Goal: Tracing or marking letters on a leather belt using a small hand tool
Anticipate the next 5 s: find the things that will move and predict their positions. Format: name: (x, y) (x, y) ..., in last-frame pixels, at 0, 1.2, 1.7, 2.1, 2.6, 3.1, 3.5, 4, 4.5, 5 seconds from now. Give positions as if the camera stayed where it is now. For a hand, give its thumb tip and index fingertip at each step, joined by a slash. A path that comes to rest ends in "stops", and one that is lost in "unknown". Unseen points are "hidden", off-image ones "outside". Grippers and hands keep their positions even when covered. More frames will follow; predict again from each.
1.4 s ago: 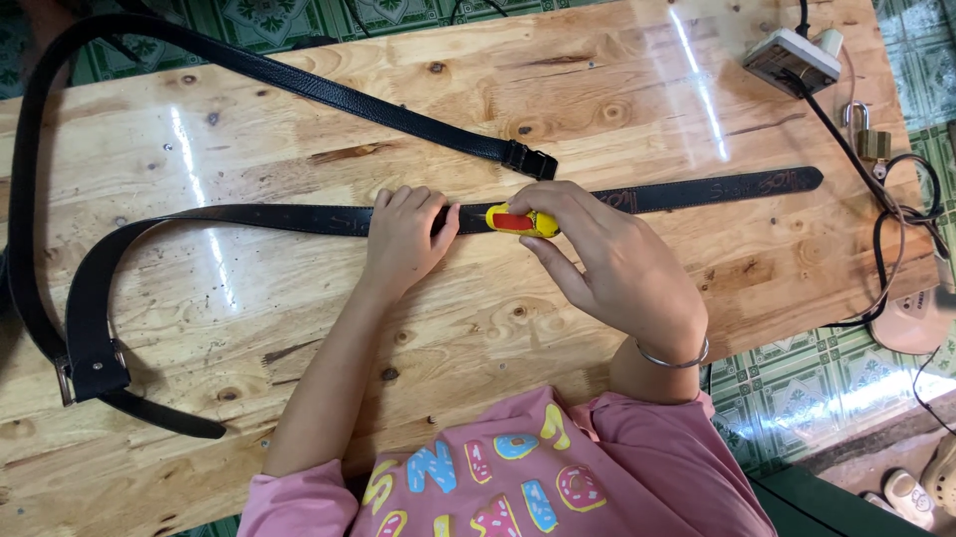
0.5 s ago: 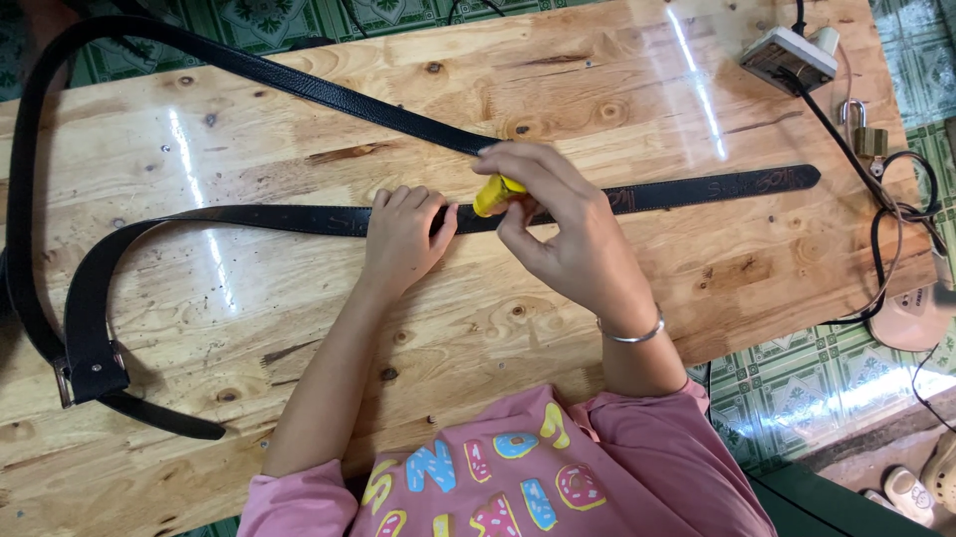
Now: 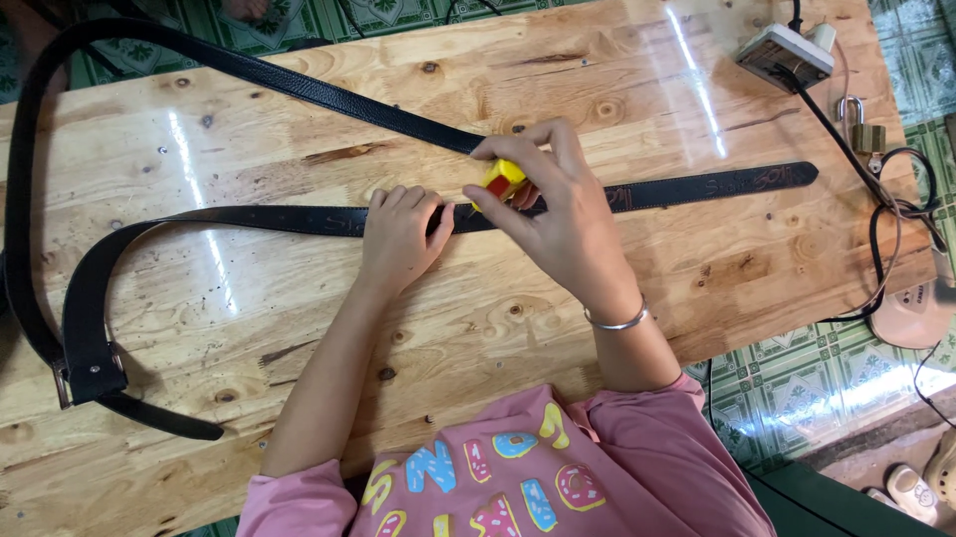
yellow and red screwdriver: (502, 182) (592, 181) (625, 180) (655, 174) (683, 176) (540, 225) (534, 223) (528, 204) (526, 200) (549, 210)
black leather belt with lettering and pin buckle: (423, 219) (459, 220) (475, 225) (492, 226) (523, 220) (541, 218) stops
left hand: (451, 205)/(441, 207) (470, 229)/(462, 202) (481, 232)/(451, 204) (489, 237)/(448, 213) (484, 237)/(456, 208) (480, 238)/(451, 210) stops
right hand: (475, 191)/(477, 150) (580, 191)/(595, 159) (614, 183)/(633, 153) (647, 172)/(666, 137) (674, 177)/(684, 143) (538, 244)/(533, 208) (528, 244)/(524, 210) (522, 221)/(526, 184) (499, 196)/(515, 165) (526, 232)/(524, 205)

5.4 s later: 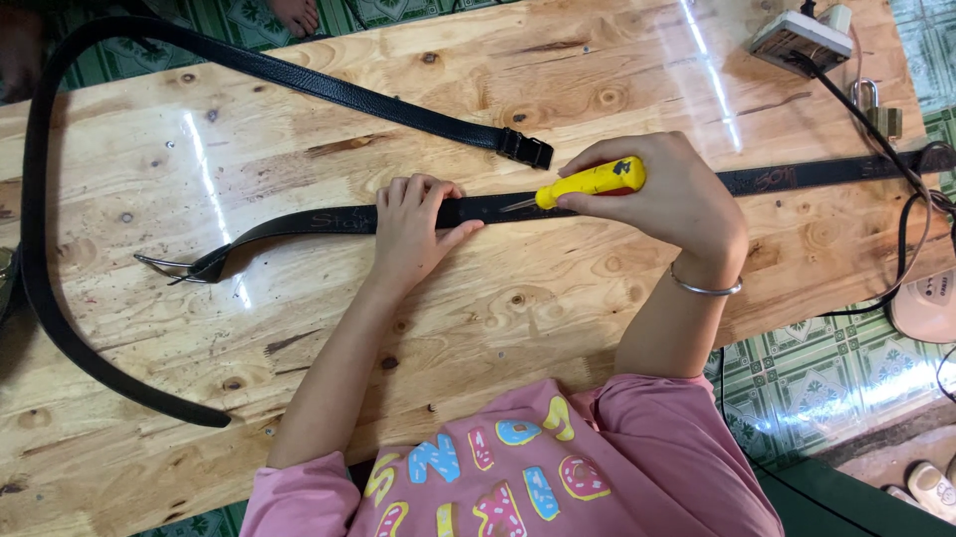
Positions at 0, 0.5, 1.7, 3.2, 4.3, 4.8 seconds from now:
yellow and red screwdriver: (589, 182) (580, 180) (582, 181) (561, 184) (592, 184) (556, 156)
right hand: (566, 203)/(564, 176) (556, 198)/(554, 171) (564, 196)/(559, 175) (542, 200)/(540, 177) (574, 196)/(572, 174) (546, 172)/(551, 117)

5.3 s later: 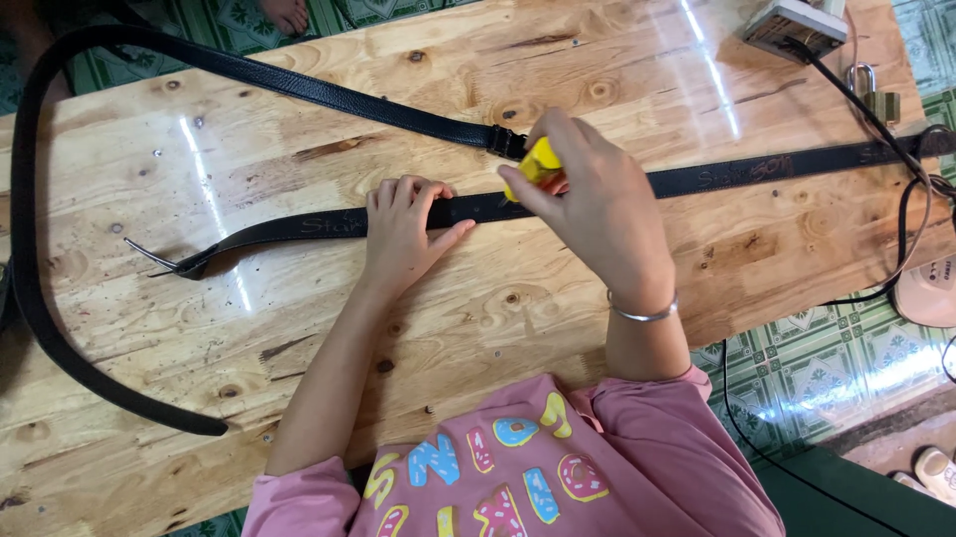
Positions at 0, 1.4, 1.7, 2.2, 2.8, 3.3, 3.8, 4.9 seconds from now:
yellow and red screwdriver: (535, 164) (504, 165) (488, 180) (489, 164) (468, 175) (454, 182) (465, 179) (479, 167)
right hand: (504, 173)/(538, 155) (502, 181)/(492, 130) (483, 197)/(470, 149) (488, 177)/(478, 126) (482, 180)/(460, 146) (446, 197)/(424, 161) (438, 185)/(439, 145) (469, 198)/(448, 143)

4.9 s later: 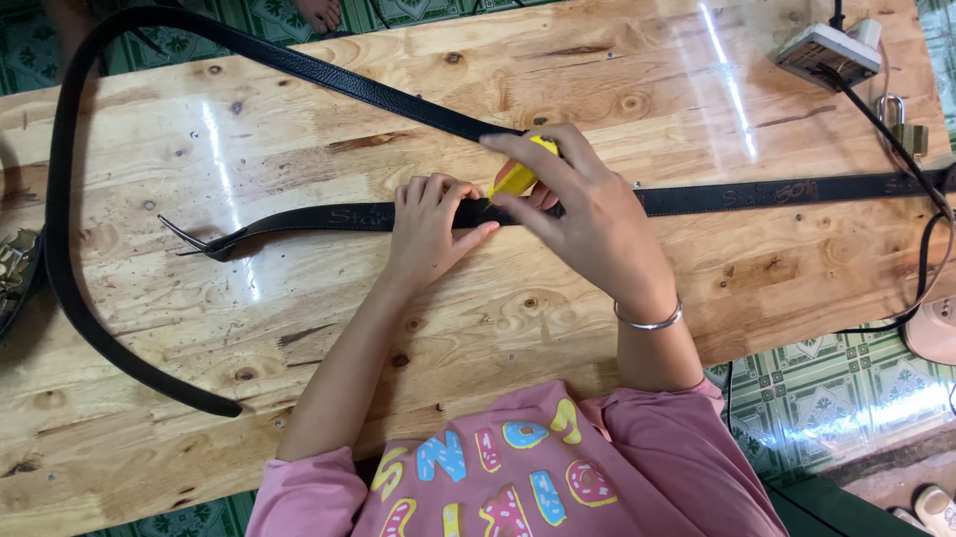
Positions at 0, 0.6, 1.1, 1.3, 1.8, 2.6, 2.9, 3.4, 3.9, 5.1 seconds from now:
yellow and red screwdriver: (520, 172) (546, 185) (542, 198) (525, 227) (449, 247) (579, 295) (571, 274) (586, 238) (591, 230) (583, 234)
left hand: (494, 226)/(473, 200) (497, 226)/(474, 200) (498, 226)/(475, 199) (495, 229)/(474, 199) (487, 243)/(473, 196) (497, 229)/(477, 198) stops
right hand: (506, 201)/(492, 146) (538, 200)/(538, 133) (535, 215)/(526, 156) (519, 256)/(497, 203) (450, 277)/(440, 229) (596, 312)/(564, 281) (584, 295)/(557, 263) (596, 259)/(577, 223) (602, 252)/(583, 213) (593, 259)/(572, 220)

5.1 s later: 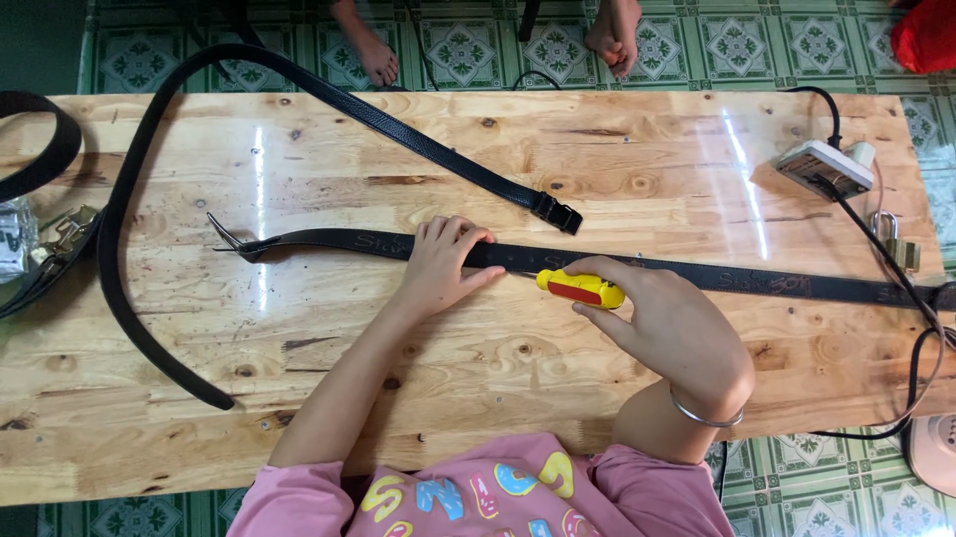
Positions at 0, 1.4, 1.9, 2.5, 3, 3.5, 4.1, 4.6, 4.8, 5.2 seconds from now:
yellow and red screwdriver: (577, 286) (560, 289) (590, 278) (581, 274) (572, 275) (565, 239) (553, 235) (547, 236) (562, 235) (599, 263)
right hand: (583, 309)/(568, 272) (562, 308)/(549, 274) (591, 299)/(585, 264) (589, 302)/(576, 258) (579, 296)/(572, 263) (568, 260)/(576, 222) (525, 246)/(541, 209) (528, 251)/(527, 206) (561, 246)/(548, 193) (622, 275)/(610, 250)

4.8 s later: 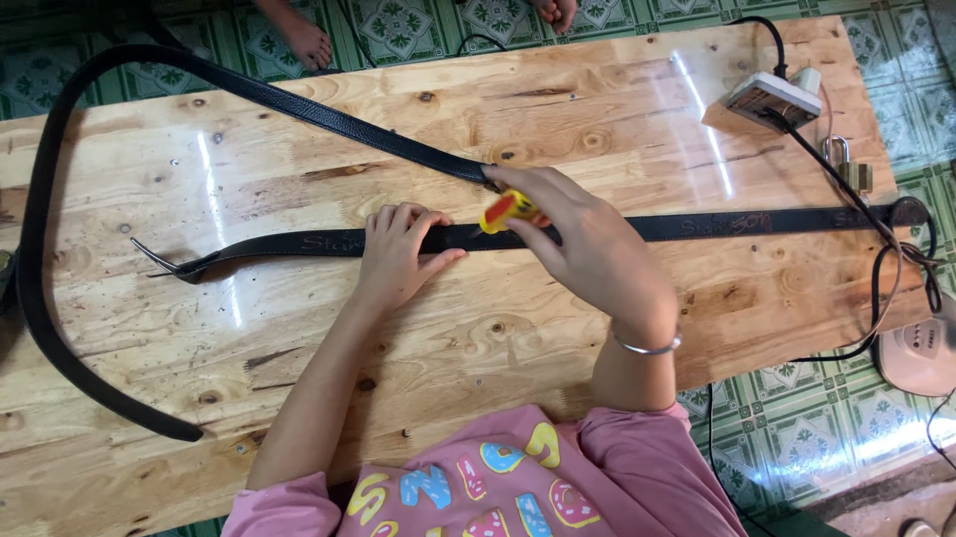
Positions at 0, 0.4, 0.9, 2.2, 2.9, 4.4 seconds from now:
yellow and red screwdriver: (508, 210) (554, 232) (580, 231) (481, 236) (473, 234) (471, 227)
right hand: (508, 221)/(486, 167) (578, 242)/(563, 217) (609, 241)/(593, 213) (478, 251)/(463, 220) (469, 247)/(455, 210) (469, 240)/(447, 193)

